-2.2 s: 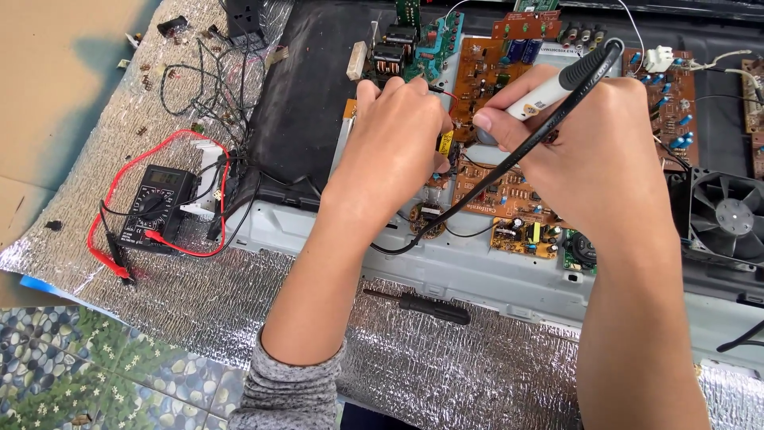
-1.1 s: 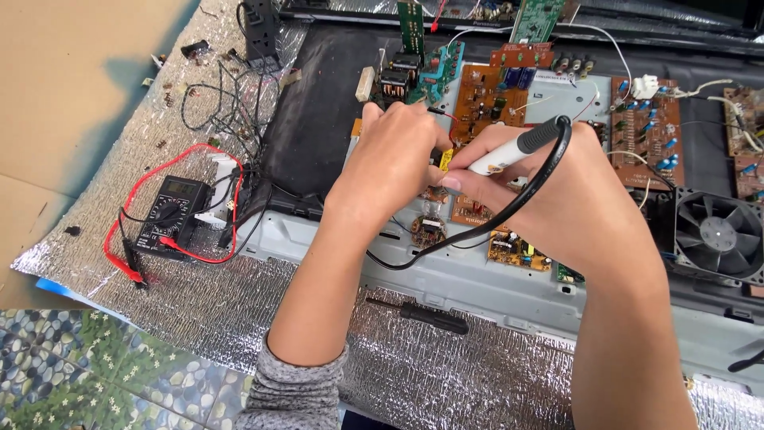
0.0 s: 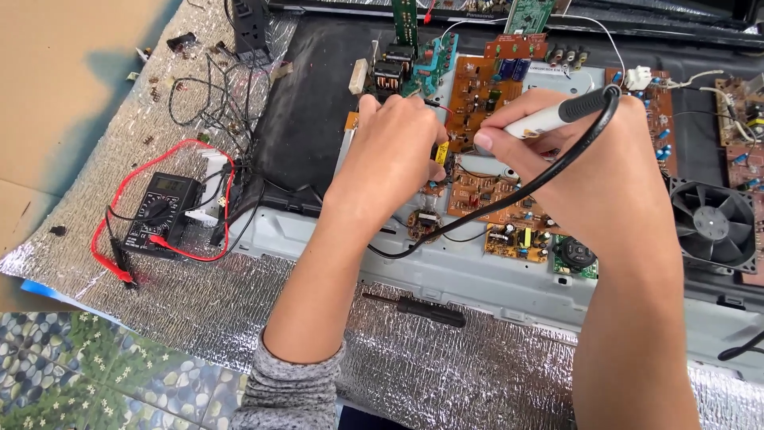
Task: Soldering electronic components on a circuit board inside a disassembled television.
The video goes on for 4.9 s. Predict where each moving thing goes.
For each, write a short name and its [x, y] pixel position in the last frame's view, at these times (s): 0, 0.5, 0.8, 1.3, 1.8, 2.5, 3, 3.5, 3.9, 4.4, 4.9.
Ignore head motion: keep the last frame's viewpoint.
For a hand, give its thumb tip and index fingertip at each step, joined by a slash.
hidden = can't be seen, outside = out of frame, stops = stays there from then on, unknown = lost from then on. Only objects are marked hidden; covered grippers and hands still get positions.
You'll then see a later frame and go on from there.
white and grey soldering iron: [537, 123] [549, 120] [530, 123] [539, 117] [526, 114] [523, 115] [547, 114] [584, 117] [607, 121] [633, 125] [641, 125]
left hand: [430, 175]/[435, 142] [430, 175]/[432, 146] [428, 175]/[428, 153] [430, 174]/[429, 154] [433, 172]/[434, 139] [432, 172]/[435, 139] [433, 175]/[428, 162] [447, 200]/[431, 155] [449, 198]/[445, 135] [479, 209]/[482, 205] [485, 194]/[479, 207]
right hand: [492, 142]/[496, 133] [499, 136]/[508, 122] [484, 140]/[492, 132] [492, 134]/[499, 125] [481, 131]/[491, 126] [485, 131]/[493, 130] [493, 129]/[507, 118] [524, 122]/[539, 117] [539, 120]/[558, 111] [578, 135]/[598, 116] [586, 134]/[606, 127]

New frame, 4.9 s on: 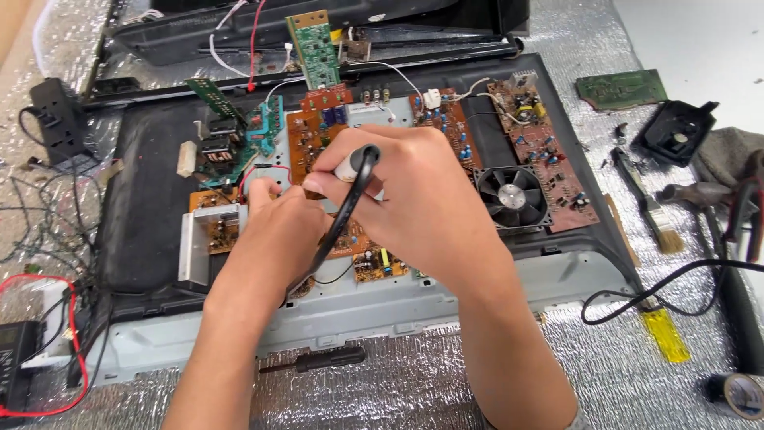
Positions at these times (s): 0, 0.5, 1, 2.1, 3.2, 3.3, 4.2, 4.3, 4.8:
left hand: [316, 238]/[314, 250] [330, 246]/[326, 246] [331, 245]/[325, 253] [335, 241]/[326, 242] [312, 238]/[307, 244] stops
right hand: [312, 186]/[325, 176] [326, 187]/[338, 179] [332, 186]/[343, 177] [332, 191]/[341, 180] [318, 181]/[326, 168] stops

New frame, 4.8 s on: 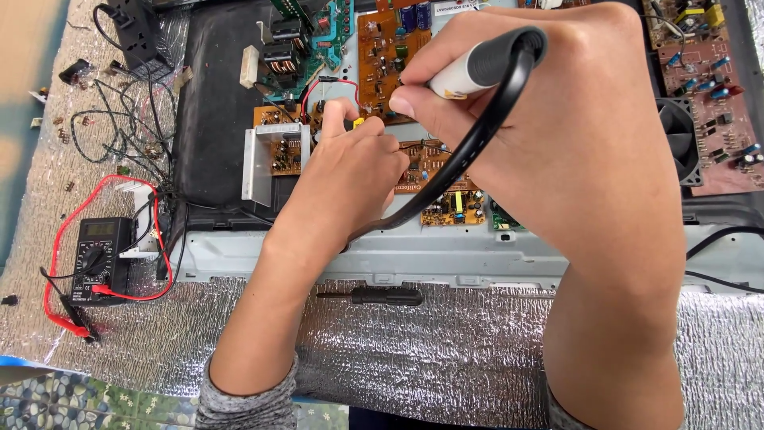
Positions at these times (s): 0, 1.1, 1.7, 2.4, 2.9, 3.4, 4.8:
white and grey soldering iron: [457, 79] [468, 86] [464, 96] [460, 103] stops
right hand: [404, 96]/[420, 80] [409, 104]/[421, 76] [418, 110]/[426, 81] [423, 123]/[434, 88] [421, 118]/[435, 82] [422, 116]/[434, 88] [419, 116]/[427, 89]

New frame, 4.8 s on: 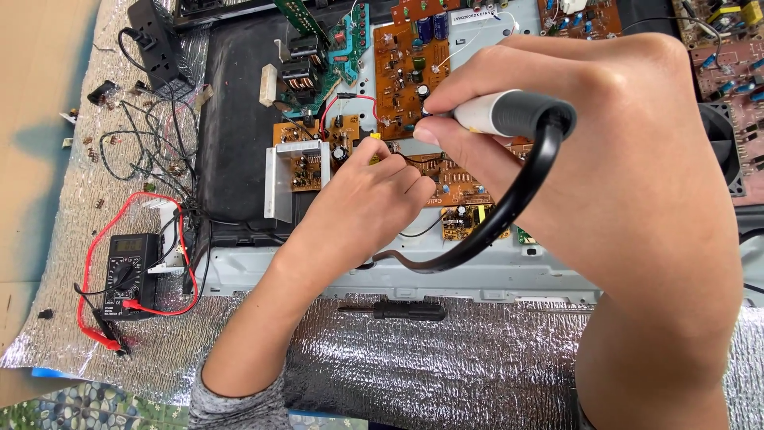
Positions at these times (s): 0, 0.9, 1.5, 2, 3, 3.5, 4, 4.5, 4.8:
white and grey soldering iron: [481, 115] [474, 121] [471, 123] [472, 125] [471, 125] [478, 123] [525, 98] stops
left hand: [414, 194]/[409, 196] [407, 198]/[406, 197] [409, 199]/[424, 192] [413, 216]/[425, 203] [426, 211]/[421, 204] [421, 213]/[426, 204] [424, 207]/[426, 200] [434, 207]/[431, 191] [438, 207]/[427, 192]
right hand: [438, 129]/[446, 103] [466, 130]/[456, 113] [457, 152]/[497, 160] [462, 153]/[508, 158] [458, 154]/[503, 159] [451, 150]/[497, 159] [495, 132]/[547, 150] [492, 127]/[550, 146] [491, 123]/[543, 133]

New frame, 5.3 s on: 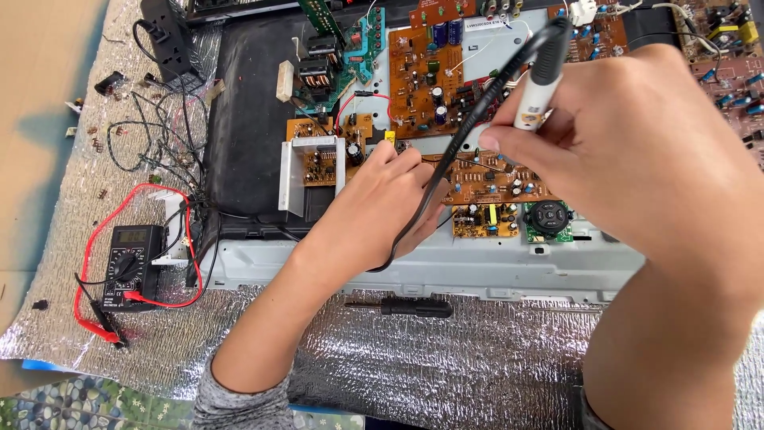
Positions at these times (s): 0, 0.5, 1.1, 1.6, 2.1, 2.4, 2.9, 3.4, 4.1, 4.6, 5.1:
white and grey soldering iron: [535, 102] [546, 101] [541, 95] [535, 80] [552, 80] [548, 82] [552, 95] [530, 96] [538, 94] [552, 86] [569, 68]
left hand: [437, 208]/[433, 197] [433, 208]/[432, 198] [439, 205]/[431, 201] [446, 199]/[449, 181] [461, 196]/[466, 177] [465, 192]/[464, 180] [462, 189]/[456, 184] [459, 190]/[462, 180] [446, 194]/[435, 195] [440, 194]/[430, 190] [438, 180]/[429, 181]
right hand: [500, 129]/[555, 147] [513, 129]/[567, 152] [509, 121]/[529, 117] [510, 123]/[531, 113] [530, 120]/[552, 114] [529, 121]/[549, 118] [525, 128]/[559, 121] [511, 133]/[548, 123] [499, 126]/[515, 104] [509, 113]/[563, 127] [519, 107]/[595, 109]

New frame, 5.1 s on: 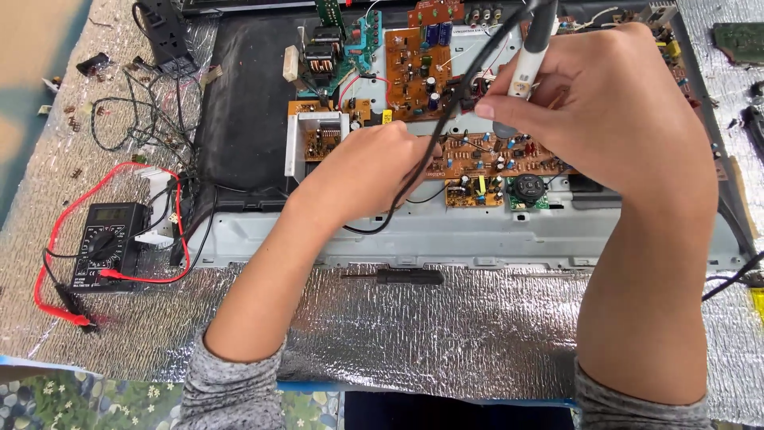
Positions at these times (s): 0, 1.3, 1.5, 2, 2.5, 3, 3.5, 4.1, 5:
white and grey soldering iron: [525, 72] [548, 114] [533, 90] [567, 63] [543, 68] [530, 81] [539, 81] [535, 82] [530, 84]
left hand: [415, 168]/[407, 170] outside [491, 340]/[493, 326] [474, 152]/[471, 146] [458, 142]/[458, 137] [460, 146]/[459, 153] [454, 155]/[454, 155] [454, 151]/[451, 156] [451, 147]/[447, 152]
right hand: [488, 100]/[543, 105] [522, 135]/[543, 106] [505, 117]/[548, 112] [517, 89]/[570, 99] [505, 93]/[514, 94] [495, 96]/[506, 95] stops

